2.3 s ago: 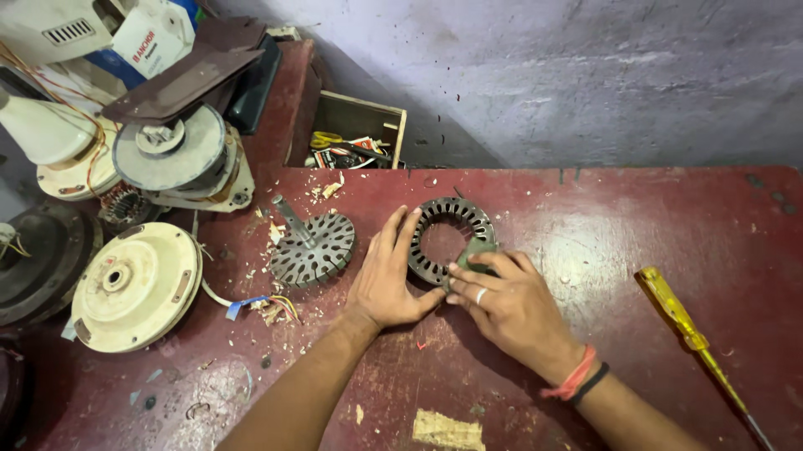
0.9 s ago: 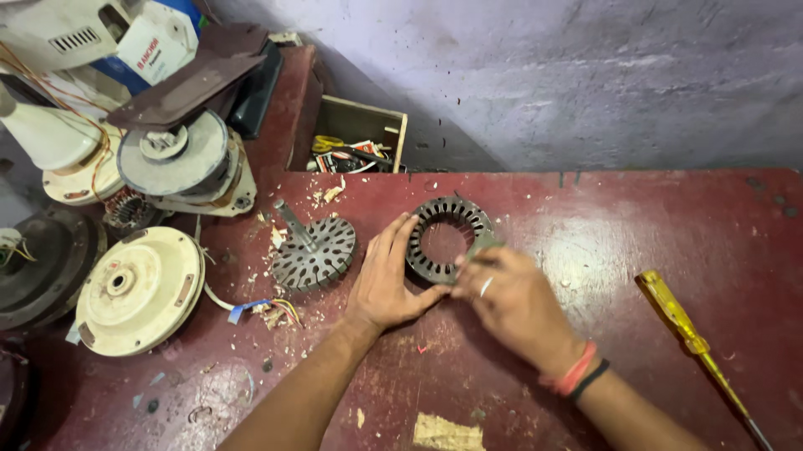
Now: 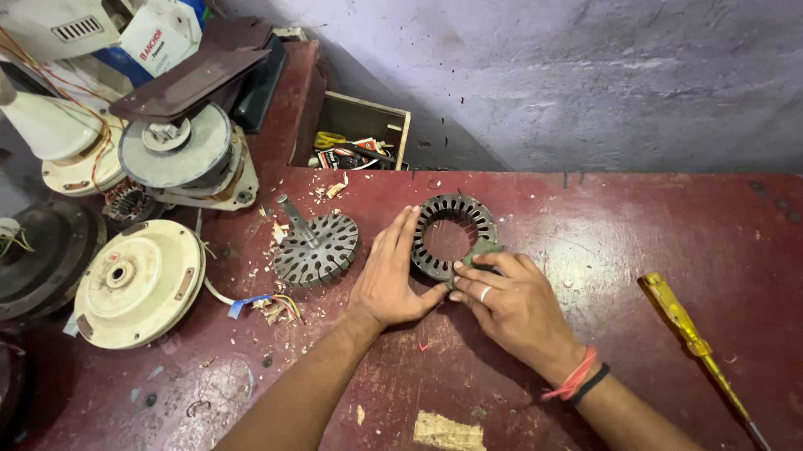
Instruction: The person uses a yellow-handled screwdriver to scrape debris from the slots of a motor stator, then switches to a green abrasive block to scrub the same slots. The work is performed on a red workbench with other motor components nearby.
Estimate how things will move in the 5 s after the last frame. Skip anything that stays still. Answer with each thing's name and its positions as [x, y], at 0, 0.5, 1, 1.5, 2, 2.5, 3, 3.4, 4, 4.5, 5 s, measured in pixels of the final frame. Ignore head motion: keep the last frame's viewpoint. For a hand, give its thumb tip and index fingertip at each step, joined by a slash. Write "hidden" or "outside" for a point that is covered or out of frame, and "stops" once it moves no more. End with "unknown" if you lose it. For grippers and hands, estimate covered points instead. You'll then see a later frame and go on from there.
green abrasive pad: [478, 254] [496, 234] [502, 226] [488, 237] [491, 242] [498, 229] [503, 223] [486, 241] [483, 248] [501, 229] [503, 226]
left hand: [444, 288]/[411, 205] [449, 289]/[414, 209] [446, 291]/[417, 222] [451, 289]/[416, 219] [451, 291]/[430, 225] [449, 289]/[429, 248] [445, 289]/[434, 238] [443, 287]/[432, 233] [444, 287]/[429, 237] stops
right hand: [469, 283]/[466, 274] [472, 276]/[473, 261] [472, 274]/[470, 266] [470, 276]/[469, 265] [476, 275]/[471, 269] [470, 272]/[472, 258] [476, 269]/[476, 263] [472, 280]/[469, 273] [469, 279]/[468, 269] [473, 270]/[473, 260] [474, 269]/[472, 263]

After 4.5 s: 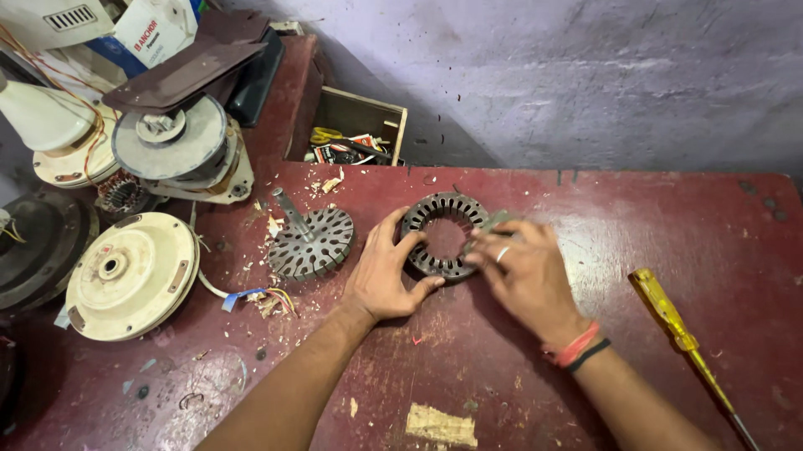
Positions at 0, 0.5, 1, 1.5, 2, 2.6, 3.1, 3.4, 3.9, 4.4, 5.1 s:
green abrasive pad: [494, 224] [497, 221] [481, 236] [480, 239] [498, 218] [487, 229] [499, 217] [499, 217] [493, 221] [476, 244] [508, 215]
right hand: [466, 265]/[466, 255] [468, 264]/[466, 258] [462, 271]/[463, 259] [469, 270]/[466, 264] [468, 265]/[466, 258] [462, 271]/[464, 256] [472, 265]/[470, 260] [470, 266]/[467, 259] [467, 267]/[464, 260] [462, 272]/[460, 262] [490, 260]/[478, 244]

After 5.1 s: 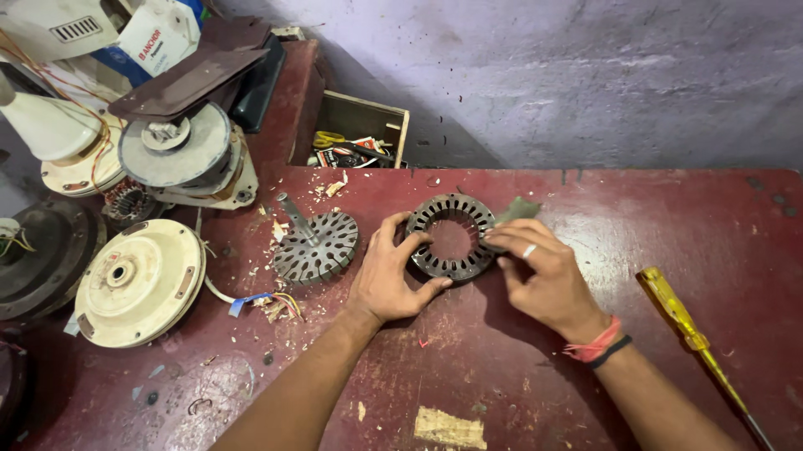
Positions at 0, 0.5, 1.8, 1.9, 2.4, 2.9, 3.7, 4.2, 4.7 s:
green abrasive pad: [513, 217] [484, 245] [501, 222] [486, 243] [499, 223] [497, 221] [486, 233] [482, 237] [496, 223]
right hand: [496, 262]/[484, 246] [473, 277]/[469, 271] [481, 266]/[476, 260] [481, 272]/[473, 270] [479, 264]/[472, 259] [475, 268]/[468, 262] [476, 270]/[467, 265] [481, 270]/[467, 267] [481, 263]/[473, 257]

